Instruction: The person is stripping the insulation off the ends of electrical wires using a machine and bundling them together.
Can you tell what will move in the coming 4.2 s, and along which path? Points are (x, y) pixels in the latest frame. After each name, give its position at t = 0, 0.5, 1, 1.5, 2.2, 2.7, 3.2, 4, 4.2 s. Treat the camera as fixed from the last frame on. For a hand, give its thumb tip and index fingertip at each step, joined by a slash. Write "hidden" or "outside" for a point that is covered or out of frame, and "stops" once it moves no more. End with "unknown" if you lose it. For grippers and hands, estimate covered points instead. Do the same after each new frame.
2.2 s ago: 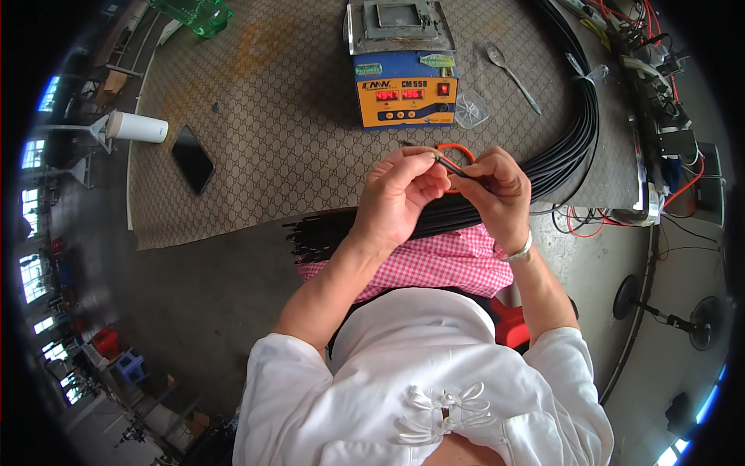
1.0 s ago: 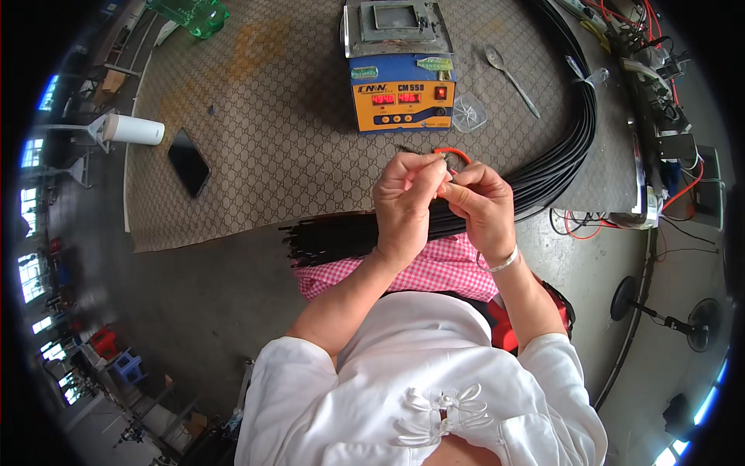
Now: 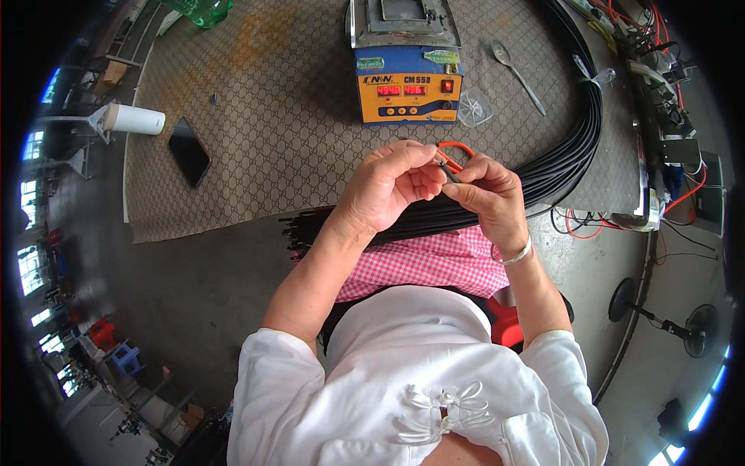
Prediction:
black cable: (449, 174) (454, 170) (452, 171) (450, 172) (450, 166) (503, 112) (503, 110) (499, 108) (508, 96)
left hand: (419, 145)/(433, 158) (419, 149)/(438, 154) (418, 151)/(434, 156) (416, 143)/(431, 159) (410, 144)/(432, 149) (427, 175)/(437, 178) (426, 183)/(432, 184) (422, 186)/(429, 187) (421, 187)/(428, 188)
right hand: (451, 190)/(461, 184) (455, 185)/(466, 181) (452, 182)/(464, 181) (456, 187)/(465, 181) (456, 180)/(466, 174) (514, 115)/(518, 113) (513, 111)/(515, 108) (511, 112)/(509, 104) (521, 105)/(517, 98)

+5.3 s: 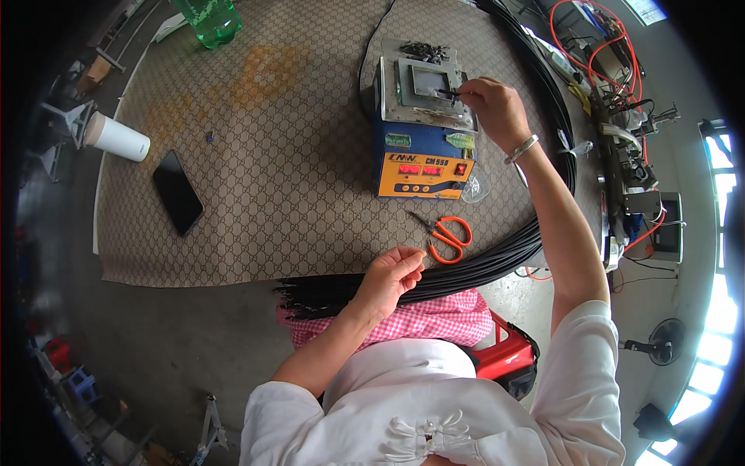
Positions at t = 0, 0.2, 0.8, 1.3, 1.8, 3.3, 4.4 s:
black cable: (456, 93) (455, 92) (449, 88) (471, 95) (477, 113) (453, 173) (460, 81)
right hand: (466, 94)/(463, 90) (468, 92)/(464, 89) (461, 81)/(461, 81) (483, 98)/(475, 92) (492, 116)/(482, 111) (469, 169)/(458, 167) (472, 83)/(473, 79)

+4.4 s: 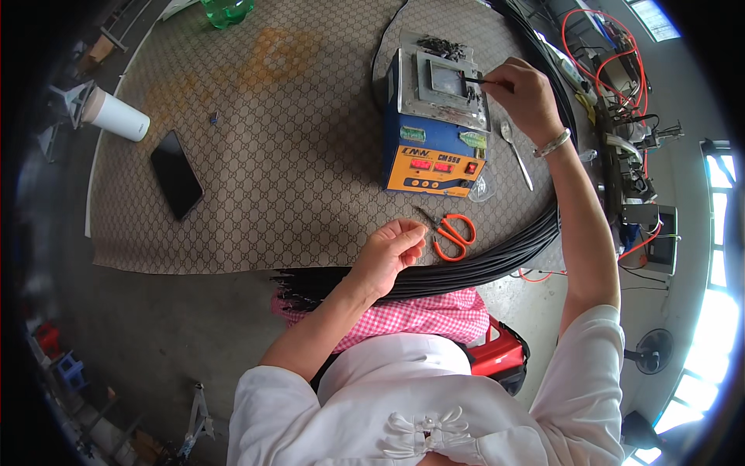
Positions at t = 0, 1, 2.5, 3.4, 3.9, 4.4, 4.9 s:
black cable: (477, 80) (465, 86) (470, 86) (484, 163) (477, 182) (466, 198) (469, 204)
right hand: (489, 83)/(490, 80) (480, 83)/(479, 81) (482, 88)/(480, 82) (489, 173)/(491, 165) (483, 195)/(486, 185) (478, 208)/(478, 200) (478, 215)/(481, 207)

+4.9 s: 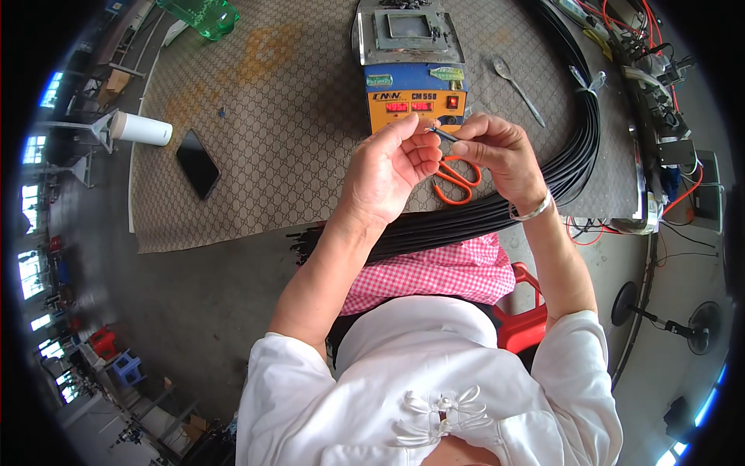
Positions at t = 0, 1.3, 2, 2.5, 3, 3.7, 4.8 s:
black cable: (447, 136) (504, 184) (617, 174) hidden hidden hidden hidden
black cable: hidden hidden hidden hidden (459, 205) (444, 216) (470, 184)
left hand: (408, 114)/(425, 123) (440, 151)/(455, 146) (455, 215)/(464, 209) (521, 213)/(525, 181) (432, 210)/(426, 209) (406, 203)/(408, 207) (460, 160)/(461, 164)
right hand: (460, 146)/(461, 138) (487, 178)/(483, 174) (578, 172)/(573, 181) (614, 141)/(608, 137) (574, 140)/(575, 130) (490, 217)/(480, 207) (488, 194)/(476, 184)

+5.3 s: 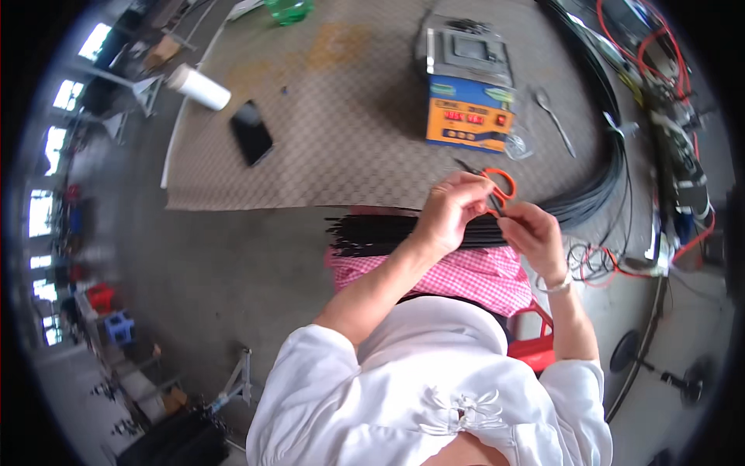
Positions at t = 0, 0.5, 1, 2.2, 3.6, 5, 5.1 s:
black cable: (496, 204) (500, 207) (502, 206) (495, 204) (499, 212) (549, 201) (550, 200)
left hand: (483, 181)/(486, 184) (486, 175)/(484, 185) (488, 191)/(491, 188) (477, 192)/(483, 190) (477, 202)/(476, 214) (443, 229)/(446, 244) (399, 253)/(395, 264)
right hand: (506, 217)/(504, 217) (518, 215)/(504, 222) (518, 216)/(506, 223) (500, 218)/(503, 219) (506, 216)/(515, 211) (549, 212)/(553, 209) (551, 210)/(555, 206)

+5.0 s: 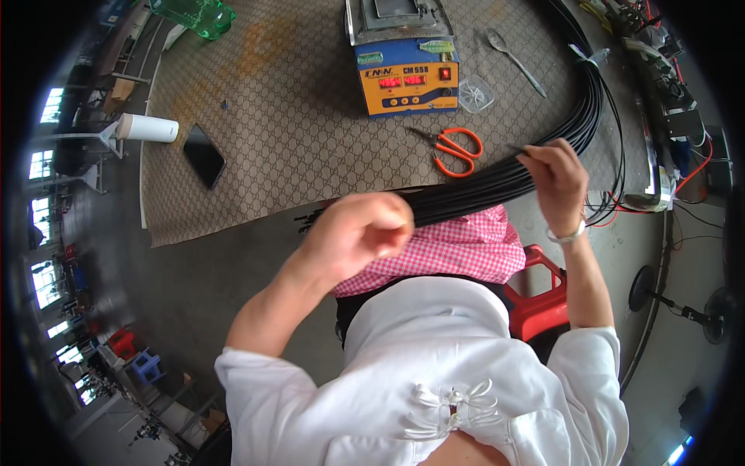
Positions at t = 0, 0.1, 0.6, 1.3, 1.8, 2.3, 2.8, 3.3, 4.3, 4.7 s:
black cable: (519, 150) (521, 148) (465, 166) (462, 170) (457, 166) (456, 165) (452, 176) (452, 168) stops
left hand: (391, 214)/(399, 229) (356, 246)/(356, 259) (402, 204)/(403, 186) (437, 156)/(447, 153) (423, 146)/(442, 156) (421, 142)/(441, 159) (422, 145)/(438, 163) (425, 143)/(437, 152) (422, 139)/(437, 151) (425, 146)/(437, 156)
right hand: (523, 163)/(526, 158) (524, 160)/(528, 154) (472, 179)/(475, 171) (475, 180)/(472, 183) (469, 178)/(468, 178) (465, 179)/(463, 179) (464, 185)/(461, 181) (461, 182)/(465, 176) (460, 182)/(460, 169) (460, 182)/(459, 168)

